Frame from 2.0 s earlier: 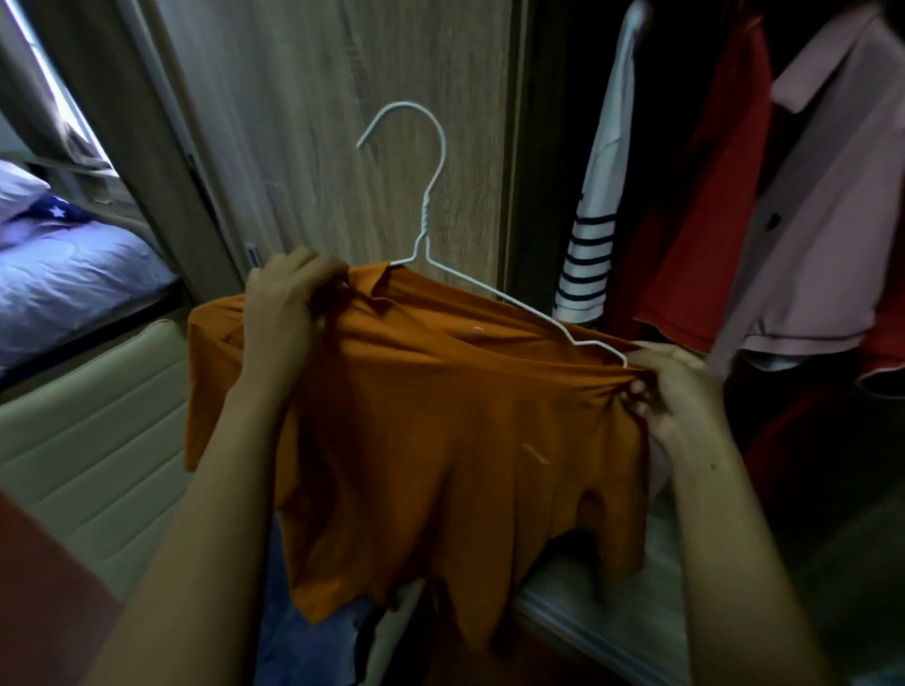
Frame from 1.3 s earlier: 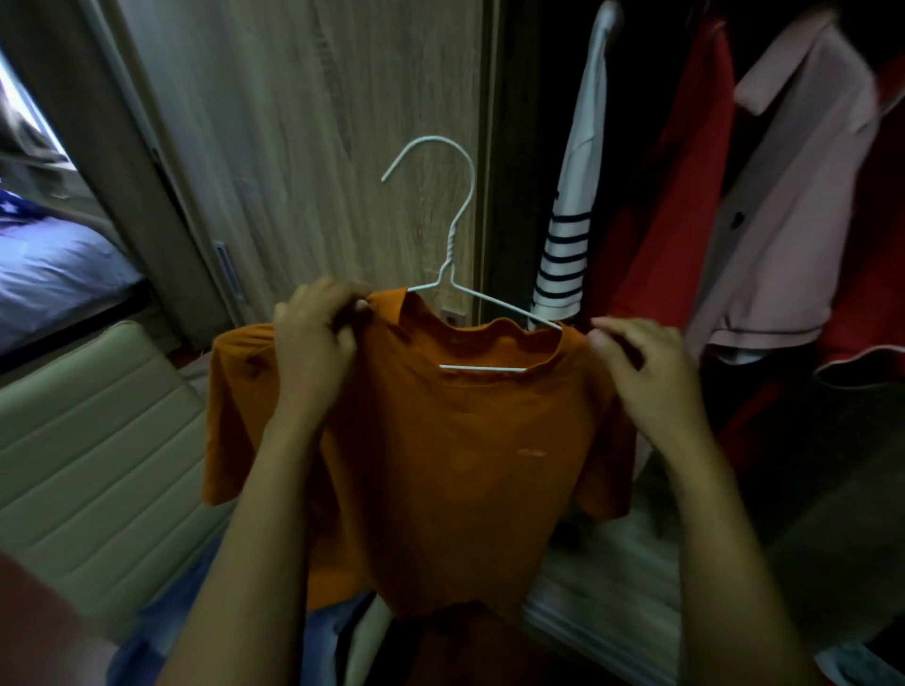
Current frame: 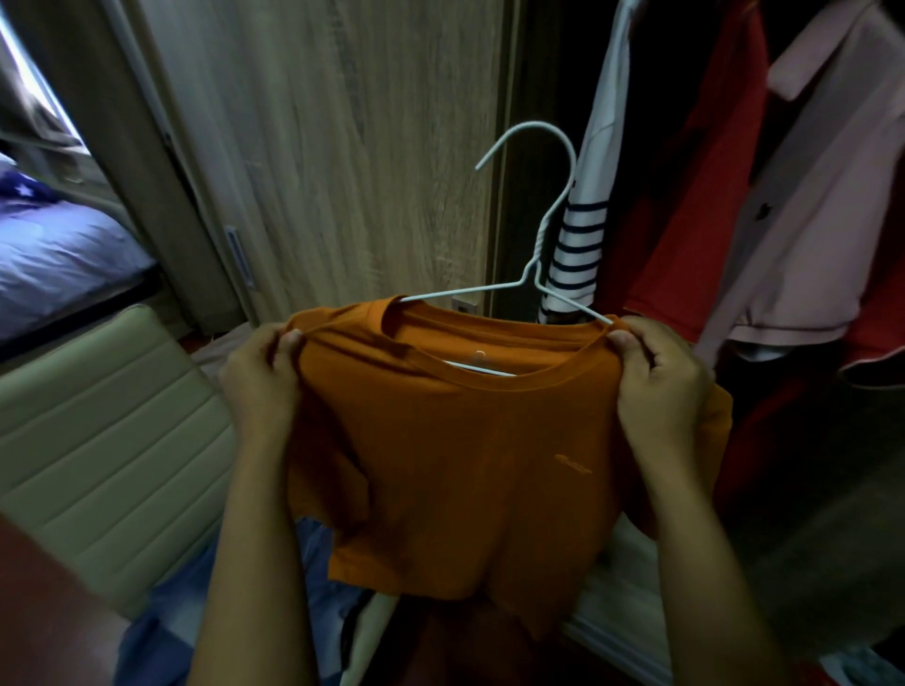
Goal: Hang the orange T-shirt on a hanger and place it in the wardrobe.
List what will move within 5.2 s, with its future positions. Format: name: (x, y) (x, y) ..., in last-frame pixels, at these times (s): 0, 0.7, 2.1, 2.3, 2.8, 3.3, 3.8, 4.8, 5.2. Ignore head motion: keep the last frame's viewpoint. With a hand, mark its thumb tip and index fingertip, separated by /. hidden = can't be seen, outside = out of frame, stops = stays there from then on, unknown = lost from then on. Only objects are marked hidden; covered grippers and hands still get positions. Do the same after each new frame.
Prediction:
orange T-shirt: (474, 467) (496, 463) (719, 595) outside outside outside outside outside outside
white wire hanger: (534, 269) (535, 257) (794, 381) (848, 499) outside outside outside outside outside
left hand: (288, 331)/(293, 329) (394, 295)/(392, 302) (645, 371)/(644, 382) (699, 452)/(703, 454) (806, 420)/(831, 422) (820, 142)/(852, 111) outside (564, 14)/outside (491, 38)/outside
right hand: (623, 331)/(615, 322) (632, 316)/(622, 304) outside/(885, 557) outside outside outside outside outside (838, 72)/(838, 36)

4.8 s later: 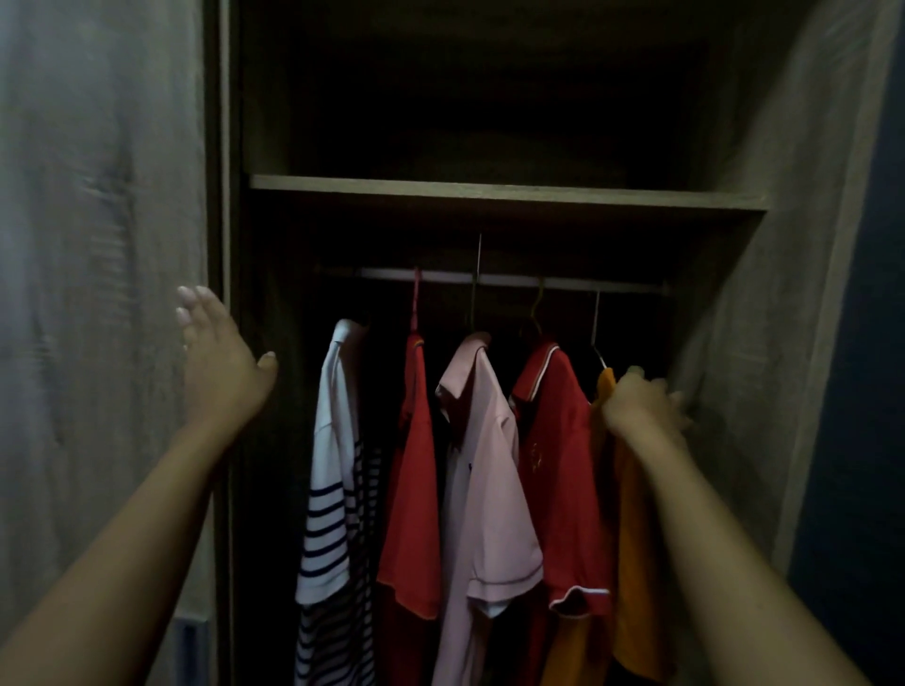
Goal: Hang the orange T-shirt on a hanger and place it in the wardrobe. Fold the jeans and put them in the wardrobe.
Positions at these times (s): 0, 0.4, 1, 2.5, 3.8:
orange T-shirt: (631, 545) (582, 546) hidden hidden hidden
white wire hanger: (595, 339) (547, 350) hidden hidden hidden
left hand: (269, 358)/(199, 293) (159, 409)/(147, 364) outside outside unknown
right hand: (617, 398)/(635, 383) (423, 433)/(422, 408) outside outside outside

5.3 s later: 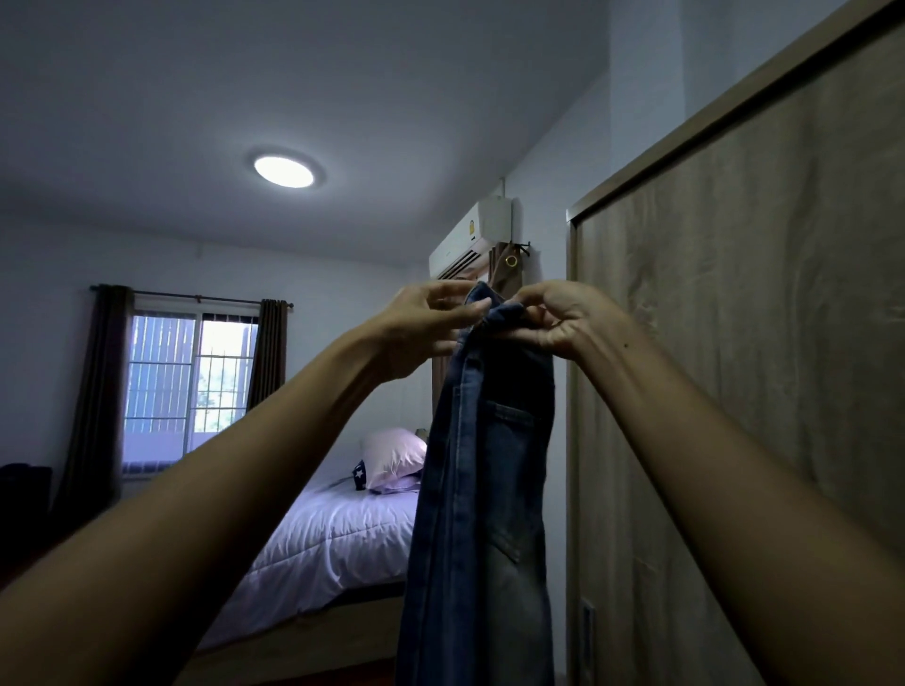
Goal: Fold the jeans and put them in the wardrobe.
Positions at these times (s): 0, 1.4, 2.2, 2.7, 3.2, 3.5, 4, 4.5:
blue jeans: (481, 509) (494, 529) (523, 569) (527, 552) (524, 507) (550, 526) outside outside
left hand: (488, 321)/(485, 297) (449, 354)/(440, 371) (475, 537)/(464, 517) (468, 565)/(484, 558) (481, 488)/(469, 494) (489, 515)/(490, 515) outside outside
right hand: (512, 315)/(509, 309) (513, 321)/(521, 301) (536, 295)/(548, 283) (546, 287)/(556, 274) (557, 277)/(567, 266) (606, 271)/(613, 265) outside outside

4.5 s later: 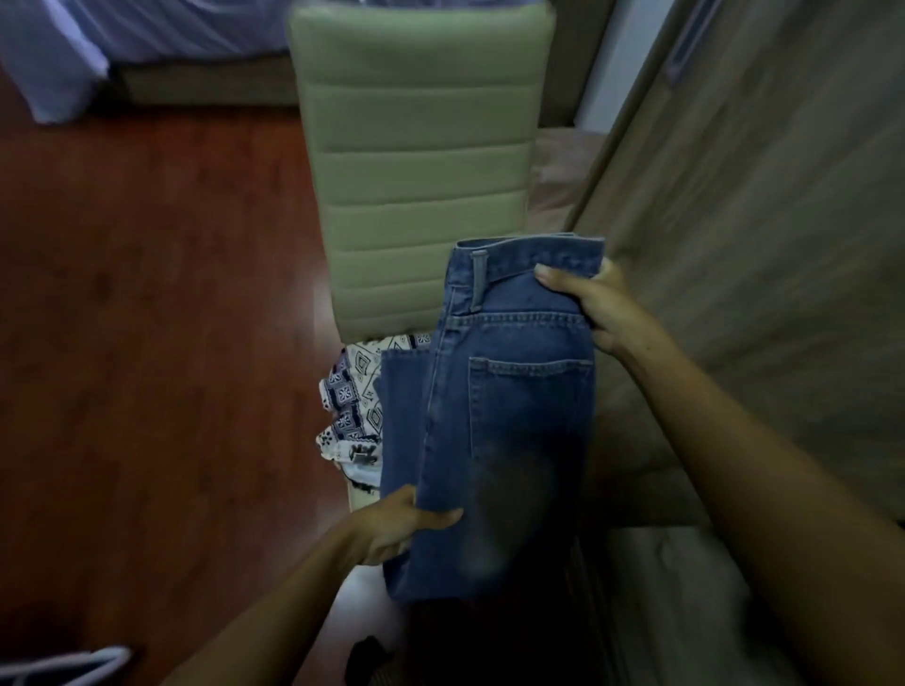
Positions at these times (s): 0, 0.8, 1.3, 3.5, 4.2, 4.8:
blue jeans: (502, 431) (463, 460) (458, 461) (466, 474) (480, 503) (523, 394)
left hand: (462, 520)/(470, 505) (427, 498)/(429, 494) (430, 509)/(426, 511) (441, 640)/(438, 607) (449, 613)/(446, 616) (430, 358)/(422, 309)
right hand: (533, 276)/(543, 260) (463, 343)/(469, 338) (493, 436)/(513, 420) (519, 594)/(524, 578) (550, 582)/(549, 580) (657, 371)/(626, 317)

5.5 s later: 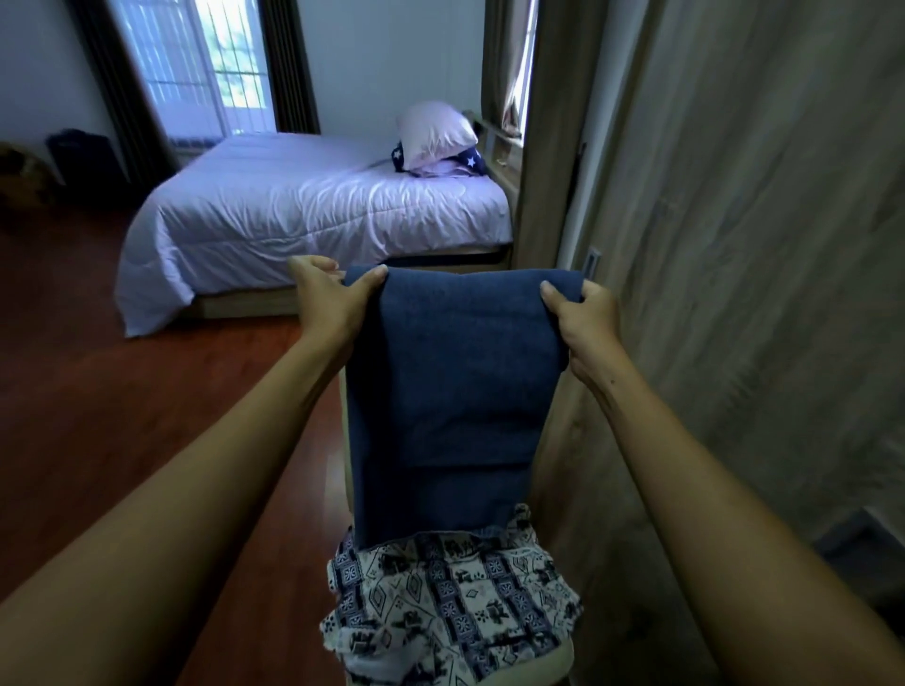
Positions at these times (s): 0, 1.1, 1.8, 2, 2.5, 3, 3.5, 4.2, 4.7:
blue jeans: (452, 396) (462, 373) (481, 610) (477, 599) (464, 585) (462, 584) (462, 581) (479, 580) outside
left hand: (386, 273)/(343, 263) (411, 284)/(387, 280) (431, 643)/(412, 633) (424, 570)/(407, 554) (416, 535)/(390, 520) (416, 572)/(400, 576) (425, 563)/(412, 561) (432, 531)/(430, 520) outside
right hand: (538, 287)/(545, 284) (545, 280)/(552, 270) (550, 612)/(557, 591) (534, 556)/(541, 542) (506, 531)/(517, 519) (504, 561)/(524, 548) (499, 573)/(514, 568) (531, 590)/(527, 577) outside

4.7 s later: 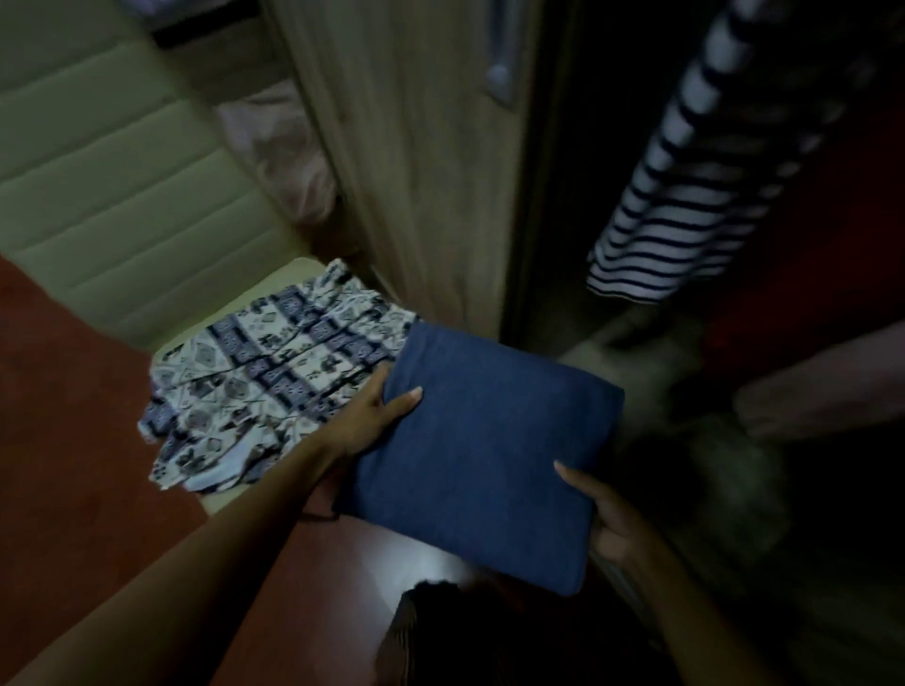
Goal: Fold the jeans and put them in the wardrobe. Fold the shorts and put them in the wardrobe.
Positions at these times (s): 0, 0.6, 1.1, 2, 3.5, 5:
blue jeans: (481, 453) (608, 444) (591, 426) (589, 420) (585, 406) (585, 406)
navy and white patterned shorts: (269, 375) (269, 375) (269, 375) (269, 375) (269, 375) (262, 326)
left hand: (423, 384)/(417, 358) (582, 391)/(580, 365) (571, 386)/(566, 353) (568, 403)/(572, 378) (436, 378)/(450, 386) (314, 286)/(307, 258)
right hand: (551, 462)/(530, 451) (642, 458)/(630, 449) (618, 431)/(615, 427) (591, 419)/(622, 407) (483, 403)/(483, 414) (390, 316)/(392, 305)

